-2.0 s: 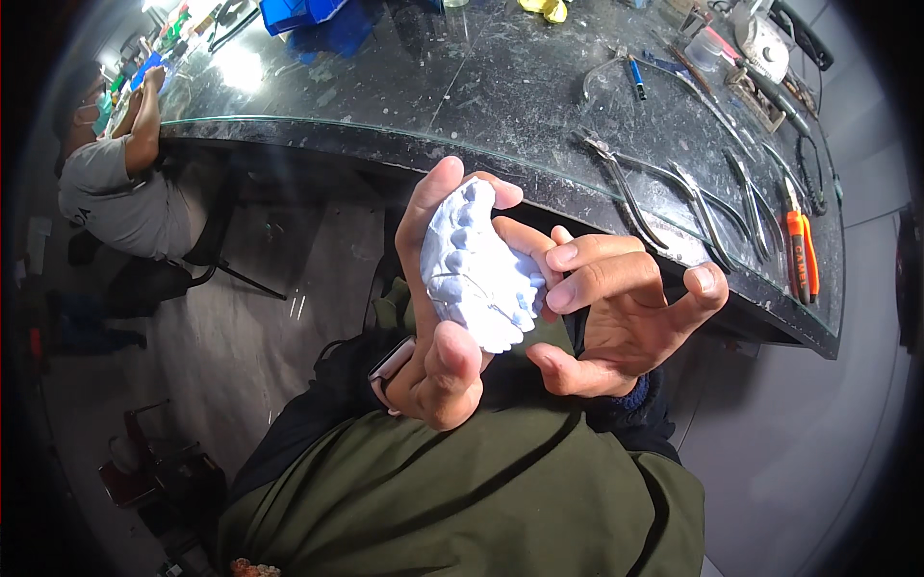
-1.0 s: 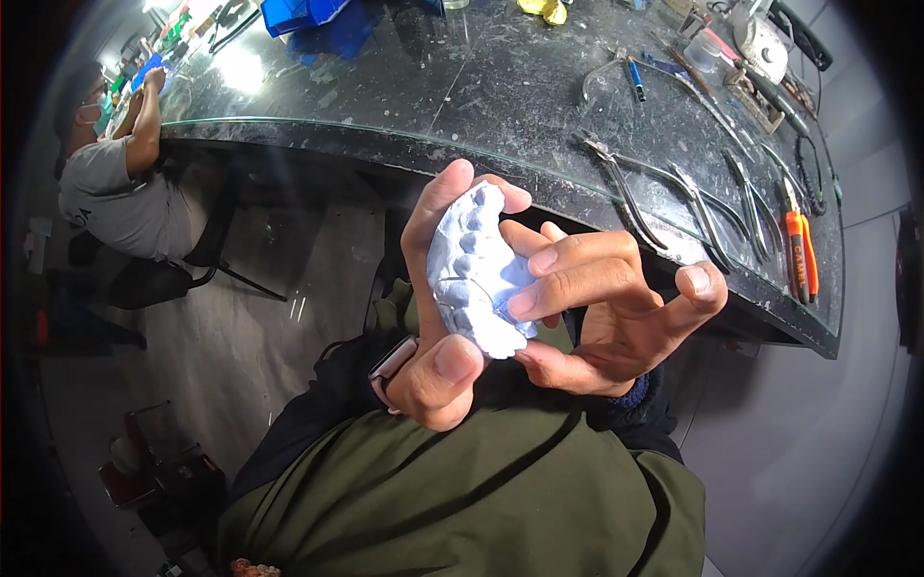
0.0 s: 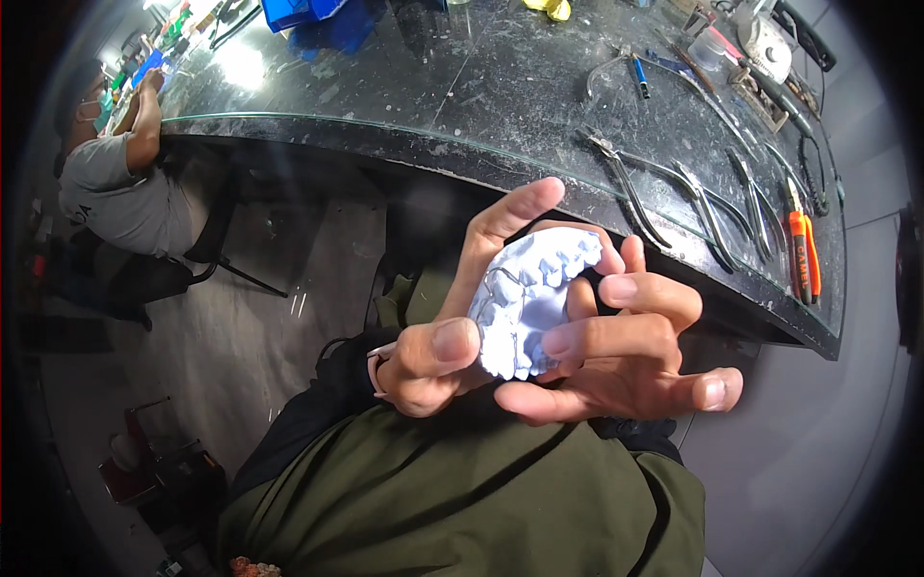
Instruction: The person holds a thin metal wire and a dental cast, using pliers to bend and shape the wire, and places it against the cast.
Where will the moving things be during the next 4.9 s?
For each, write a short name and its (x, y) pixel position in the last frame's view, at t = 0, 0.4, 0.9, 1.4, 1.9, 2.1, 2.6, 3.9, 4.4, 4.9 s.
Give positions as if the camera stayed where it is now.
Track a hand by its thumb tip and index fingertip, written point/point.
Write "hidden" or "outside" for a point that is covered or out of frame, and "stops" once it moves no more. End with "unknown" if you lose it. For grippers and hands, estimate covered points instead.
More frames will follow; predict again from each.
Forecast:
pale blue dental cast: (527, 296) (527, 291) (534, 303) (535, 283) (538, 281) (544, 300) (542, 351) (546, 301) (522, 311) (560, 325)
thin bent metal wire: (501, 288) (507, 280) (512, 288) (527, 278) (531, 281) hidden hidden (516, 317) (499, 361) (538, 300)
left hand: (449, 333)/(557, 164) (438, 323)/(550, 176) (471, 313)/(574, 206) (502, 283)/(559, 191) (504, 290)/(568, 189) (517, 307)/(581, 203) (494, 361)/(590, 228) (462, 370)/(579, 143) (452, 336)/(552, 136) (451, 260)/(650, 200)
right hand: (475, 376)/(724, 368) (559, 318)/(774, 267) (554, 286)/(721, 106) (545, 328)/(720, 126) (510, 345)/(738, 159) (545, 368)/(783, 190) (584, 369)/(679, 276) (494, 422)/(592, 349) (507, 411)/(581, 349) (515, 438)/(619, 453)

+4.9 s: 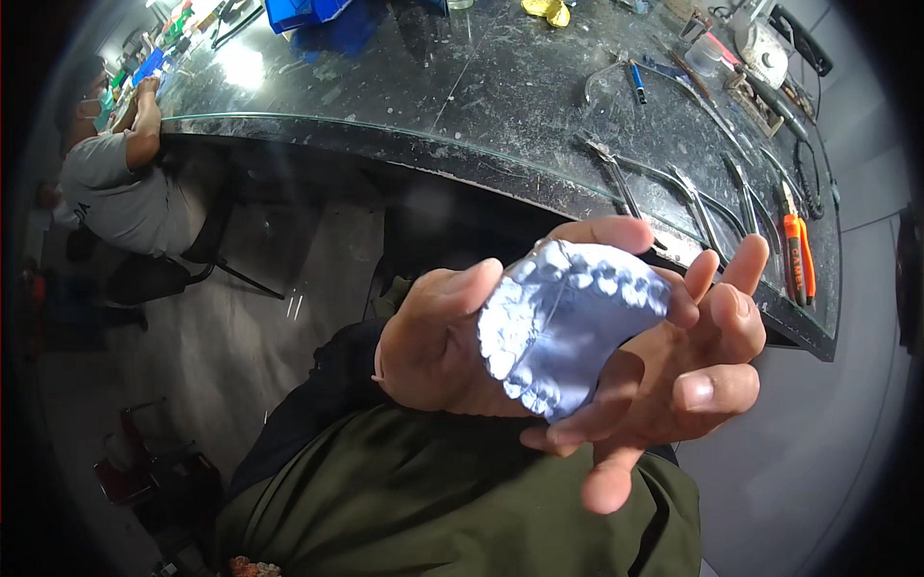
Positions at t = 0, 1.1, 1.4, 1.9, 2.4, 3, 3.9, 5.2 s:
pale blue dental cast: (563, 320) (568, 321) (572, 316) (569, 317) (573, 315) (570, 324) (570, 321) (556, 280)
thin bent metal wire: (541, 296) (560, 287) (561, 289) (553, 293) (559, 291) (552, 297) (553, 290) (545, 287)
left hand: (456, 257)/(650, 199) (499, 301)/(618, 193) (506, 302)/(623, 202) (512, 297)/(620, 221) (525, 284)/(616, 234) (517, 294)/(613, 265) (514, 305)/(613, 265) (478, 300)/(562, 169)
right hand: (518, 434)/(623, 446) (624, 428)/(679, 296) (630, 351)/(757, 205) (601, 295)/(705, 78) (606, 291)/(689, 94) (597, 309)/(715, 91) (586, 317)/(723, 93) (582, 307)/(577, 287)

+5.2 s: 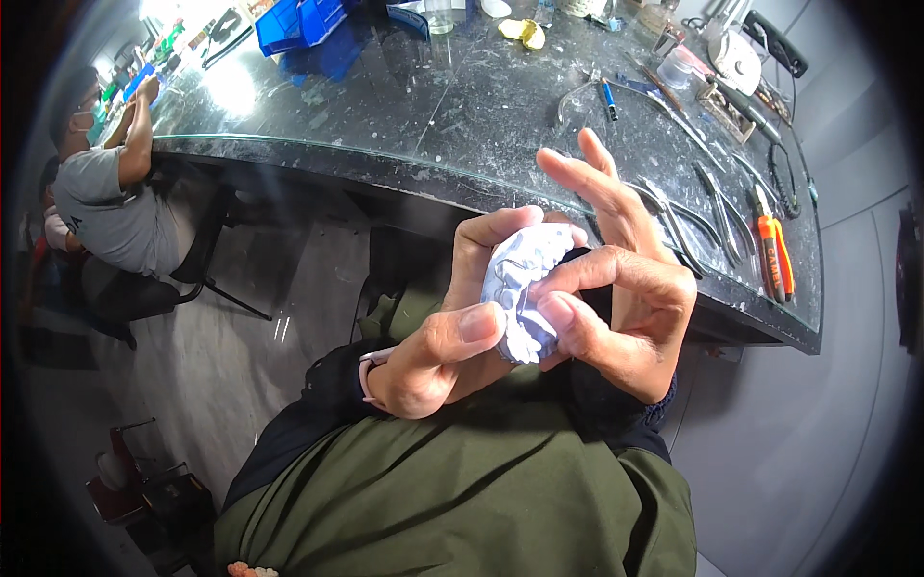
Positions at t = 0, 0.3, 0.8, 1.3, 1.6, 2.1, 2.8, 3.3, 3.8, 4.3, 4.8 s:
pale blue dental cast: (524, 288) (519, 268) (509, 121) (511, 97) stops
thin bent metal wire: (517, 296) (516, 284) (533, 251) (549, 220) (557, 202) (551, 213) (597, 290) (601, 351) (571, 413) (551, 477) (543, 487)
steel pliers with curved handles: (674, 219) (674, 219) (674, 219) (674, 219) (674, 219) (652, 221) (724, 314) (735, 319) (625, 296) (588, 424) (574, 441)
left hand: (455, 308)/(531, 189) (481, 312)/(522, 177) (528, 155)/(503, 85) (568, 230)/(567, 201) (519, 207)/(516, 192) (514, 268)/(511, 245) (554, 343)/(555, 321) (532, 404)/(557, 379) (541, 363)/(581, 370) (532, 438)/(556, 428) (532, 446)/(558, 443)
right hand: (553, 313)/(547, 295) (533, 306)/(538, 283) (580, 200)/(585, 201) (601, 206)/(604, 203) (660, 191)/(672, 203) (632, 209)/(658, 201) (663, 306)/(684, 287) (597, 320)/(631, 309) (569, 370)/(567, 342) (603, 433)/(589, 407) (589, 445)/(571, 415)

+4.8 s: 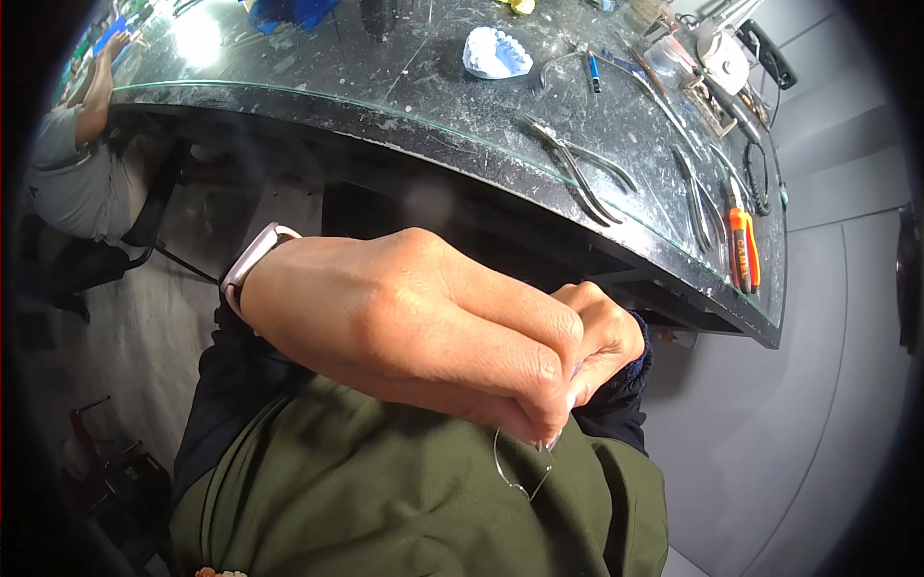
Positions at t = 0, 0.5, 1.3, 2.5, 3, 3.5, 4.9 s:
thin bent metal wire: (521, 470) (528, 469) (589, 474) (579, 364) (509, 358) (532, 358) (517, 378)
steel pliers with curved handles: (560, 421) (564, 416) (588, 417) (651, 190) stops
orange-handled wire cutters: (742, 238) (742, 238) (742, 238) (740, 231) (783, 267) (562, 333) (530, 363)
left hand: (514, 426)/(543, 423) (522, 422)/(553, 422) (551, 428)/(580, 431) (532, 318)/(537, 306) (517, 324)/(496, 293) (545, 301)/(521, 293) (522, 335)/(519, 331)
right hand: (566, 424)/(543, 391) (567, 427)/(551, 395) (583, 432)/(555, 382) (737, 240)/(749, 249) (763, 270)/(762, 261) (538, 357)/(541, 331) (507, 383)/(512, 350)

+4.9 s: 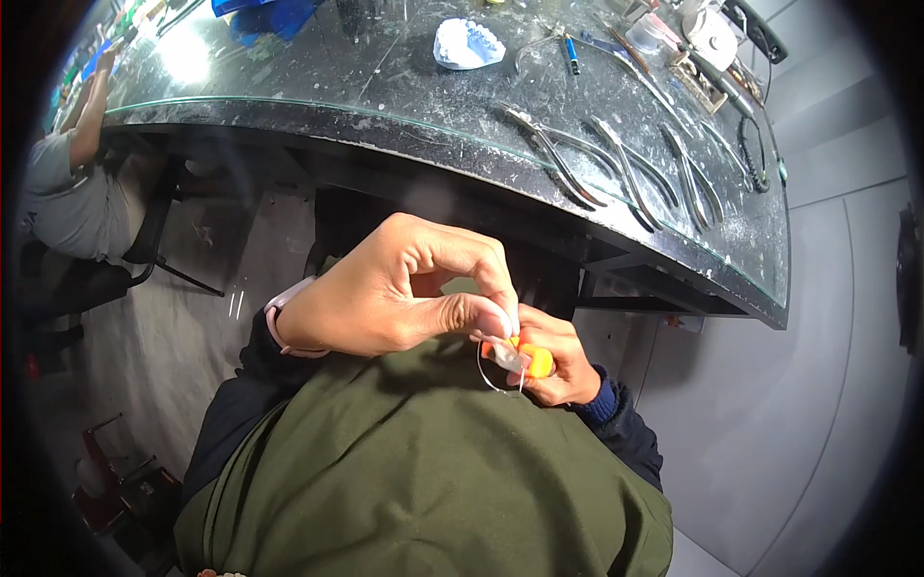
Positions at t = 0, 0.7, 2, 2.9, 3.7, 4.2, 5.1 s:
thin bent metal wire: (498, 372) (516, 330) (541, 437) (550, 437) (573, 374) (571, 373) (587, 350)
steel pliers with curved handles: (630, 169) (630, 169) (550, 379) (545, 389) (541, 337) stops
orange-handled wire cutters: (517, 356) (747, 214) stops
left hand: (501, 327)/(499, 323) (498, 280)/(489, 275) (483, 416)/(458, 393) (504, 443)/(466, 411) (497, 345)/(484, 342) (489, 344)/(477, 340) (498, 331)/(497, 330)
right hand: (500, 378)/(503, 343) (737, 213)/(754, 216) (538, 380)/(523, 355) (535, 388)/(523, 359) (518, 340)/(522, 319) (519, 345)/(515, 326) (509, 342)/(503, 328)

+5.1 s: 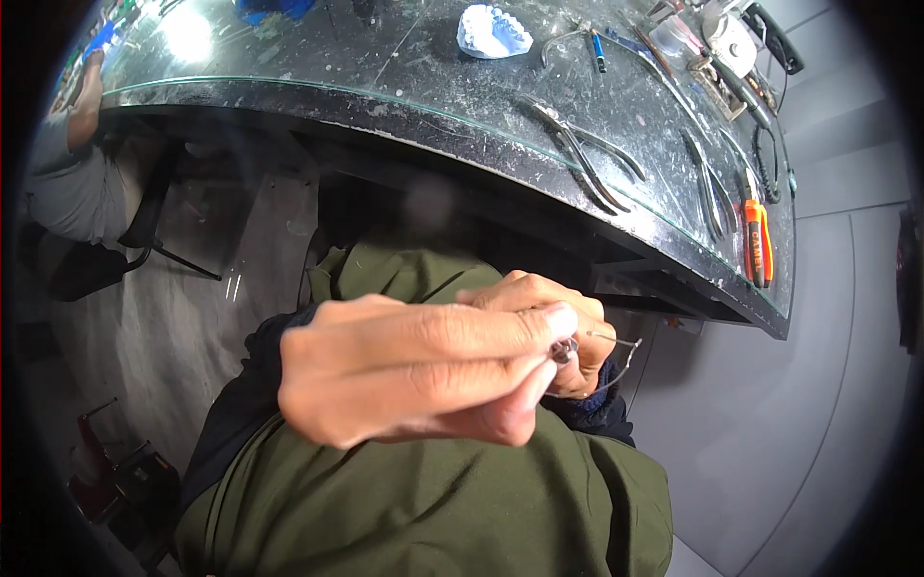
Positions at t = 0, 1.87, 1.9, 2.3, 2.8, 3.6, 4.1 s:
thin bent metal wire: (614, 368) (590, 359) (596, 370) (604, 390) (605, 392) (611, 396) (612, 389)
steel pliers with curved handles: (564, 351) (665, 153) stops
slim steel pliers: (709, 183) (750, 247) (721, 270) (598, 311) (590, 301) (582, 307) (592, 308)
left hand: (530, 351)/(529, 350) (528, 316)/(533, 290) (532, 326)/(538, 299) (539, 346)/(524, 316) (545, 356)/(528, 318) (551, 320)/(559, 323) (536, 334)/(545, 325)
right hand: (532, 355)/(522, 336) (714, 235)/(719, 227) (685, 257)/(692, 244) (526, 319)/(536, 256) (513, 316)/(542, 260) (520, 305)/(533, 246) (516, 288)/(550, 260)

